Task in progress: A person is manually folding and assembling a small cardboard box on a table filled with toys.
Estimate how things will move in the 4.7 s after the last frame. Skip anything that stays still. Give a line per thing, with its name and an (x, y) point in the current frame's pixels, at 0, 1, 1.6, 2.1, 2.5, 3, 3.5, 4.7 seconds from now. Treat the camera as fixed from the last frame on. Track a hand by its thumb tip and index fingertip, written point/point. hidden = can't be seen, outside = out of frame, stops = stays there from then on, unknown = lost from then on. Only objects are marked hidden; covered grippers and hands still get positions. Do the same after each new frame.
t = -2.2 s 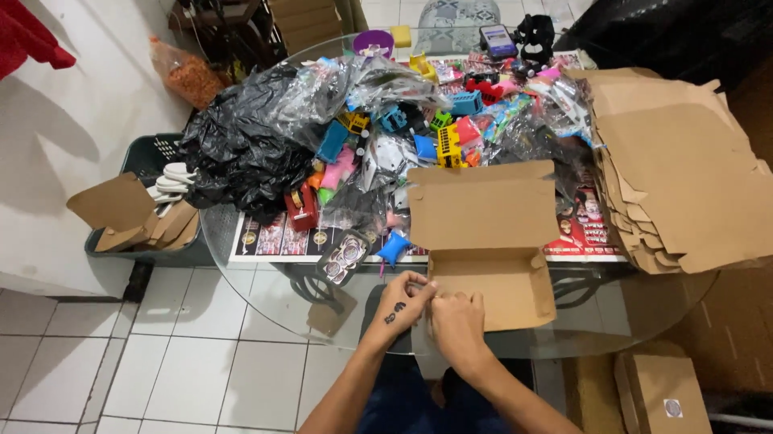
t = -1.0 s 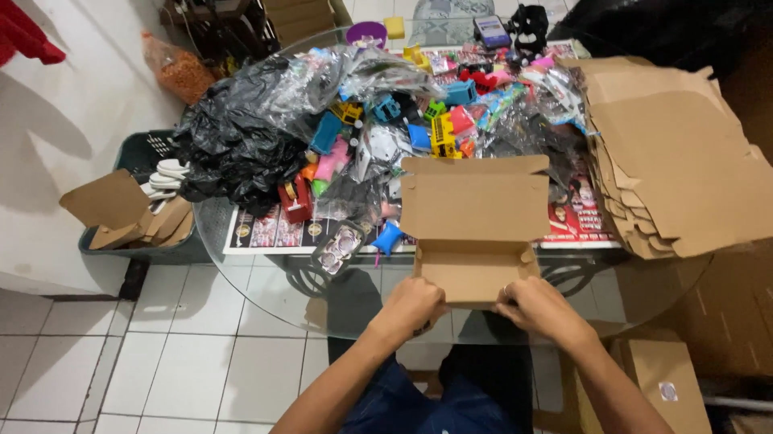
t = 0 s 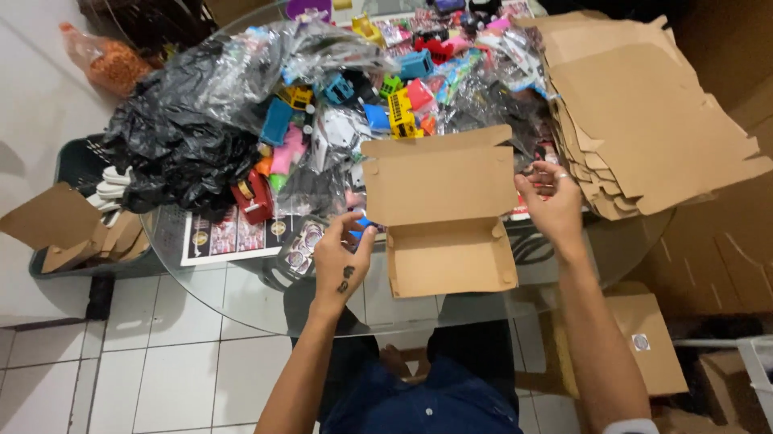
brown cardboard box with hinged lid: (443, 221) (434, 235) (426, 238) (420, 248) (413, 245) (415, 242) (416, 247) (421, 242)
left hand: (372, 229)/(362, 216) (554, 200)/(525, 205) (496, 225)/(491, 231) (495, 232)/(493, 235) (492, 224)/(489, 228) (492, 225)/(488, 230) (502, 232)/(495, 230) (484, 219)/(491, 221)
right hand: (515, 179)/(535, 166) (516, 204)/(511, 207) (513, 216)/(509, 211) (510, 220)/(505, 219) (503, 215)/(496, 215) (500, 217)/(494, 218) (500, 218)/(498, 218) (488, 231)/(496, 227)

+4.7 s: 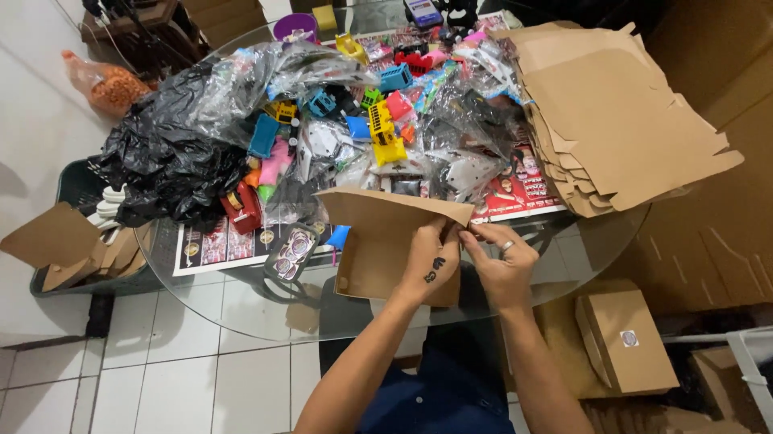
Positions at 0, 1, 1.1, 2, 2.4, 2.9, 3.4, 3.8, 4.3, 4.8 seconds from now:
brown cardboard box with hinged lid: (396, 244) (421, 265) (420, 266) (416, 263) (416, 265) (428, 258) (431, 254) (428, 250) stops
left hand: (457, 220)/(465, 222) (357, 257)/(310, 232) (360, 248)/(326, 221) (340, 247)/(359, 240) (340, 241)/(360, 233) (349, 237)/(365, 226) (354, 241)/(358, 237) (350, 238)/(355, 231) (353, 237)/(363, 233) (357, 241)/(361, 237)
right hand: (460, 231)/(468, 227) (492, 220)/(492, 221) (488, 219)/(490, 221) (484, 210)/(477, 202) (486, 208)/(486, 203) (493, 204)/(495, 197) (380, 256)/(399, 267) (365, 236)/(377, 249) (380, 239)/(390, 244) (382, 250)/(391, 248)

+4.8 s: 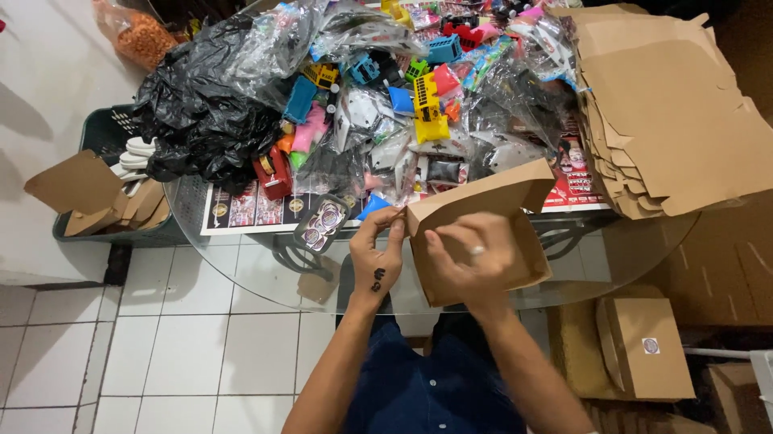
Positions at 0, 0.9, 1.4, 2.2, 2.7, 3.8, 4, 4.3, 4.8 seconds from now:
left hand: (399, 218)/(403, 215) (420, 222)/(424, 196) (413, 217)/(421, 198) (430, 210)/(426, 200) (414, 220)/(412, 201) (417, 208)/(427, 206) (417, 214)/(401, 180) (404, 219)/(404, 208) (412, 217)/(402, 194)
right hand: (429, 230)/(440, 229) (480, 208)/(476, 187) (479, 210)/(476, 199) (493, 224)/(487, 188) (437, 226)/(435, 220) (429, 212)/(428, 215) (431, 204)/(431, 203) (418, 230)/(438, 228) (421, 221)/(427, 226)

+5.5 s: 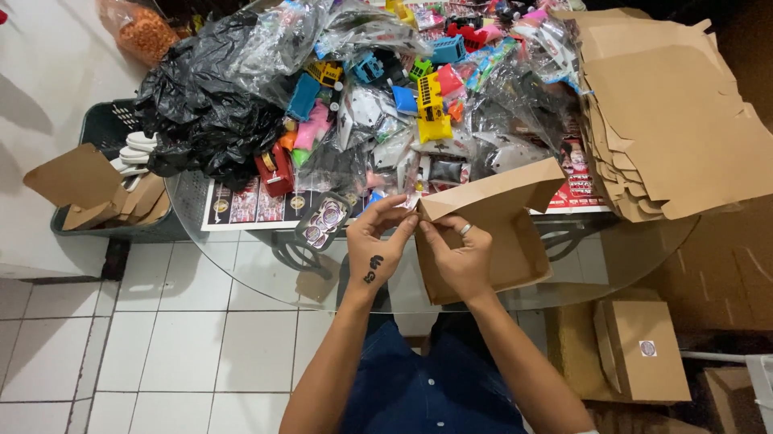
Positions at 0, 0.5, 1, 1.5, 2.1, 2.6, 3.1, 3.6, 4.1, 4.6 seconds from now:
brown cardboard box with hinged lid: (487, 231) (489, 230) (495, 230) (491, 225) (490, 223) (491, 225) (486, 225) (473, 222) (448, 216) (447, 221)
left hand: (417, 218)/(408, 195) (420, 222)/(416, 199) (421, 222)/(421, 215) (429, 226)/(426, 214) (429, 224)/(419, 207) (430, 224)/(424, 195) (428, 234)/(418, 191) (394, 229)/(392, 216) (394, 226)/(386, 205) (385, 242)/(381, 224)
right hand: (421, 221)/(425, 225) (430, 221)/(424, 221) (426, 218)/(423, 221) (433, 209)/(427, 217) (433, 209)/(425, 217) (435, 221)/(437, 218) (421, 196)/(424, 206) (523, 230)/(529, 231) (501, 236)/(500, 225) (506, 240)/(503, 228)

